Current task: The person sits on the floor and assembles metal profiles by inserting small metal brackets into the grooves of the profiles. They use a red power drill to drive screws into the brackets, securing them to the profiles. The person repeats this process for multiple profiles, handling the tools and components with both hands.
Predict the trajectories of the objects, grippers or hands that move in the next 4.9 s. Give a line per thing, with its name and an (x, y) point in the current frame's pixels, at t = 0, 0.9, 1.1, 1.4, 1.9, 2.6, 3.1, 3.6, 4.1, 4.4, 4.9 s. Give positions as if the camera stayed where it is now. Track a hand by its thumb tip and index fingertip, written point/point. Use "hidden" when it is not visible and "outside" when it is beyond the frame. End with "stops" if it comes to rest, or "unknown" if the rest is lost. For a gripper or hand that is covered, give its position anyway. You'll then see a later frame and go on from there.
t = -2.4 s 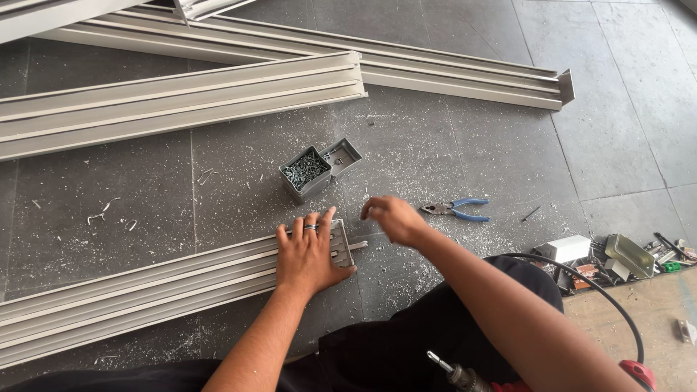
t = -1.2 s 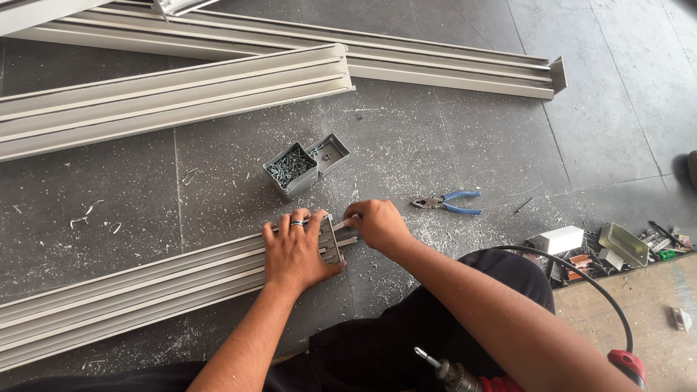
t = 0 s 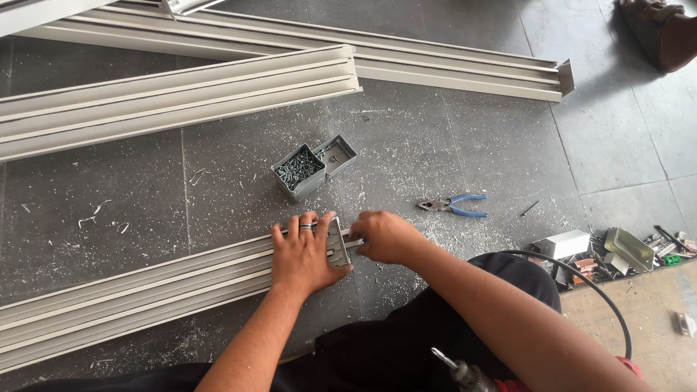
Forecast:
grooved aluminium profile: (172, 292) (164, 300) (164, 298) (166, 294) (172, 285) (159, 293) (161, 300) (166, 300) (170, 301) (174, 299) (190, 298)
right hand: (360, 253)/(356, 242) (348, 249)/(338, 244) (349, 237)/(343, 231) (362, 186)/(357, 176) (327, 156)/(325, 151) (383, 193)/(379, 194) (429, 349)/(416, 344) (434, 342)/(426, 341) (434, 345)/(431, 342) (442, 340)/(433, 332) (483, 366)/(467, 322)

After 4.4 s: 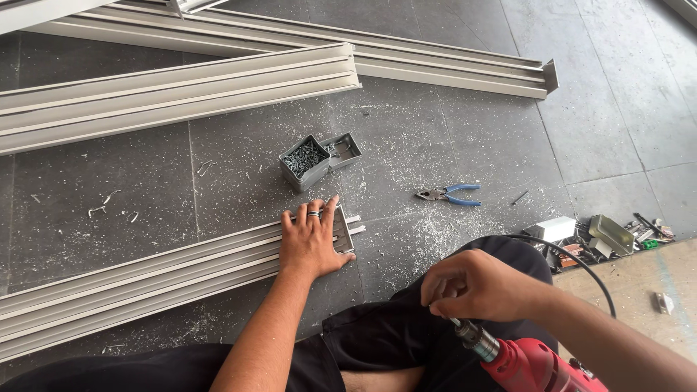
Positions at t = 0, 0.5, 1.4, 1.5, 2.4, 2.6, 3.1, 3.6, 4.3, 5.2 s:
grooved aluminium profile: (172, 283) (191, 285) (174, 283) (165, 285) (143, 282) (142, 282) (124, 285) (142, 285) (158, 279) (151, 271)
red power drill: (534, 368) (534, 368) (469, 272) (436, 256) (361, 233) (357, 233) (410, 210) (412, 217) (389, 226) (346, 232)
left hand: (350, 262)/(333, 196) (353, 257)/(332, 194) (364, 259)/(339, 199) (362, 257)/(339, 200) (363, 254)/(344, 200) (364, 254)/(344, 199) (365, 238)/(344, 207) (355, 222)/(347, 210) (367, 254)/(345, 198) (365, 258)/(346, 198)
right hand: (436, 311)/(427, 304) (474, 334)/(458, 295) (499, 306)/(472, 243) (472, 289)/(451, 227) (404, 250)/(390, 204) (402, 253)/(389, 203) (454, 222)/(444, 182) (446, 231)/(432, 189) (419, 247)/(409, 200) (410, 266)/(381, 218)

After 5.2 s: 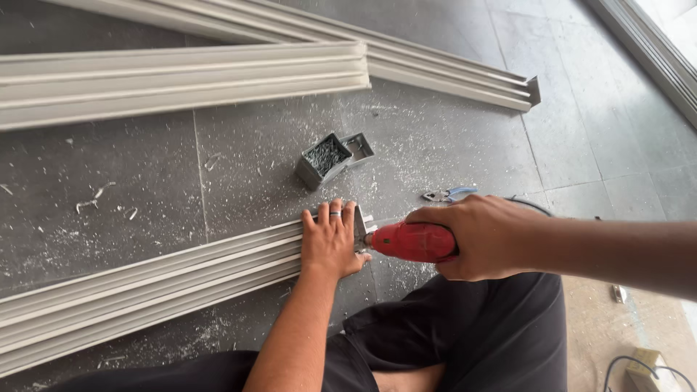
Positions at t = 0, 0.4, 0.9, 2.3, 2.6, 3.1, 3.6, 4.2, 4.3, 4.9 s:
grooved aluminium profile: (180, 283) (160, 275) (165, 263) (260, 277) (327, 263) stops
red power drill: (416, 242) (413, 247) (412, 251) (457, 230) (471, 211) (468, 192) (443, 212) (439, 215) (437, 215) (434, 219)
left hand: (368, 260)/(349, 200) (365, 258)/(348, 202) (361, 260)/(346, 202) (361, 257)/(337, 179) (341, 184)/(326, 173) (307, 146)/(299, 146) (323, 150)/(328, 146) (312, 160)/(318, 159) (310, 163)/(315, 162) (319, 174)/(324, 169)
right hand: (444, 271)/(408, 224) (450, 273)/(396, 234) (462, 276)/(400, 237) (463, 220)/(448, 219) (497, 208)/(460, 204) (500, 193)/(458, 178) (476, 210)/(434, 208) (469, 214)/(428, 214) (466, 214)/(427, 218) (465, 219)/(426, 221)

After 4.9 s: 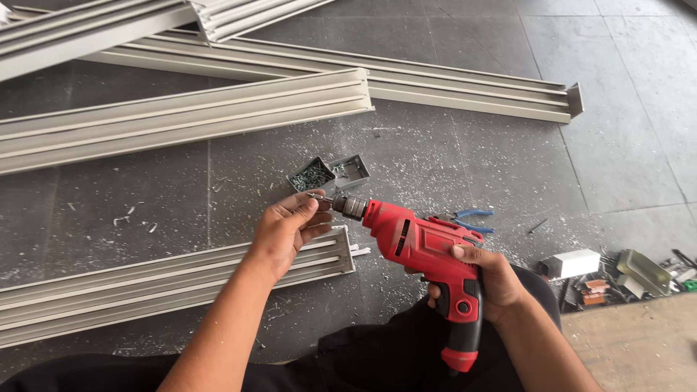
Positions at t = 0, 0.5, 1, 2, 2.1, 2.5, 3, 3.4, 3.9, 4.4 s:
grooved aluminium profile: (174, 285) (190, 284) (187, 286) (148, 286) (149, 287) (146, 283) (149, 272) (154, 272) (133, 279) (125, 303)
red power drill: (429, 248) (434, 244) (443, 244) (399, 232) (394, 232) (369, 229) (367, 235) (369, 235) (386, 231) (535, 367)
left hand: (313, 202)/(323, 197) (314, 284)/(307, 224) (325, 292)/(310, 227) (349, 291)/(330, 230) (349, 292)/(331, 231) (348, 291)/(335, 229) (348, 289)/(340, 233) (349, 292)/(339, 232) (348, 286)/(335, 227) (311, 298)/(305, 221)
right hand: (458, 250)/(426, 250) (468, 246)/(431, 243) (477, 250)/(440, 236) (398, 256)/(397, 214) (397, 254)/(397, 214) (397, 260)/(371, 216) (409, 259)/(359, 229) (415, 254)/(356, 235) (442, 253)/(367, 234) (597, 382)/(578, 322)

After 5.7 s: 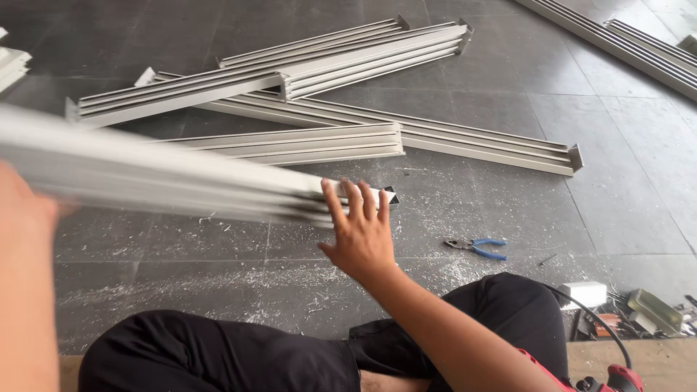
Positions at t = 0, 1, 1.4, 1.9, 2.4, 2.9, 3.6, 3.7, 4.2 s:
grooved aluminium profile: (142, 174) (223, 286) (277, 265) (281, 265) (256, 269) (227, 278) (231, 270) (227, 271) (229, 280)
metal end bracket: (583, 294) (583, 294) (583, 294) (589, 274) (529, 185) (390, 239) (383, 249) (380, 251) (364, 264)
left hand: (7, 128)/(19, 143) (299, 297)/(303, 243) (307, 289)/(308, 235) (309, 290)/(310, 236) (319, 285)/(316, 232) (295, 297)/(296, 241) (301, 289)/(301, 235) (301, 290)/(301, 236) (304, 300)/(302, 243)
right hand: (322, 248)/(326, 184) (386, 263)/(381, 245) (425, 253)/(425, 226) (573, 282)/(603, 268) (546, 165)/(503, 177) (387, 248)/(392, 241) (389, 261)/(397, 259) (385, 262)/(392, 261) (365, 272)/(376, 274)

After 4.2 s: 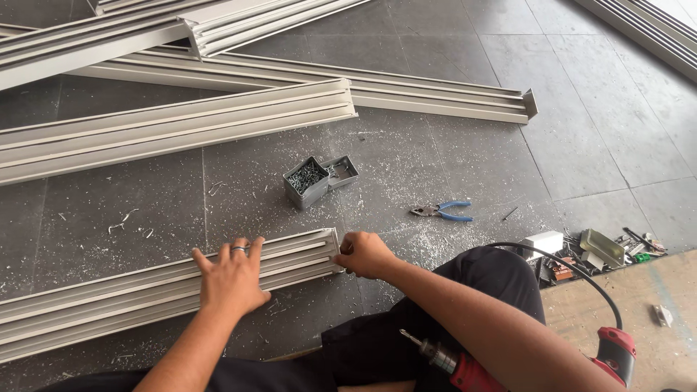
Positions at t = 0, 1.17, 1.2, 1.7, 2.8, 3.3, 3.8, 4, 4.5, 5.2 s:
grooved aluminium profile: (169, 293) (182, 292) (182, 293) (182, 294) (187, 297) (185, 296) (188, 297) (183, 297) stops
left hand: (268, 299)/(257, 234) (344, 286)/(327, 226) (345, 286)/(327, 225) (346, 285)/(330, 228) (348, 285)/(332, 232) (346, 288)/(331, 232) (348, 286)/(328, 226) (350, 290)/(326, 225) (349, 281)/(329, 230) (353, 287)/(329, 219)
right hand: (334, 257)/(347, 256) (346, 257)/(341, 240) (346, 257)/(341, 241) (347, 256)/(342, 240) (355, 254)/(354, 245) (359, 261)/(358, 257) (358, 256)/(354, 248) (355, 254)/(348, 242) (352, 237)/(346, 232) (342, 174)/(348, 173)

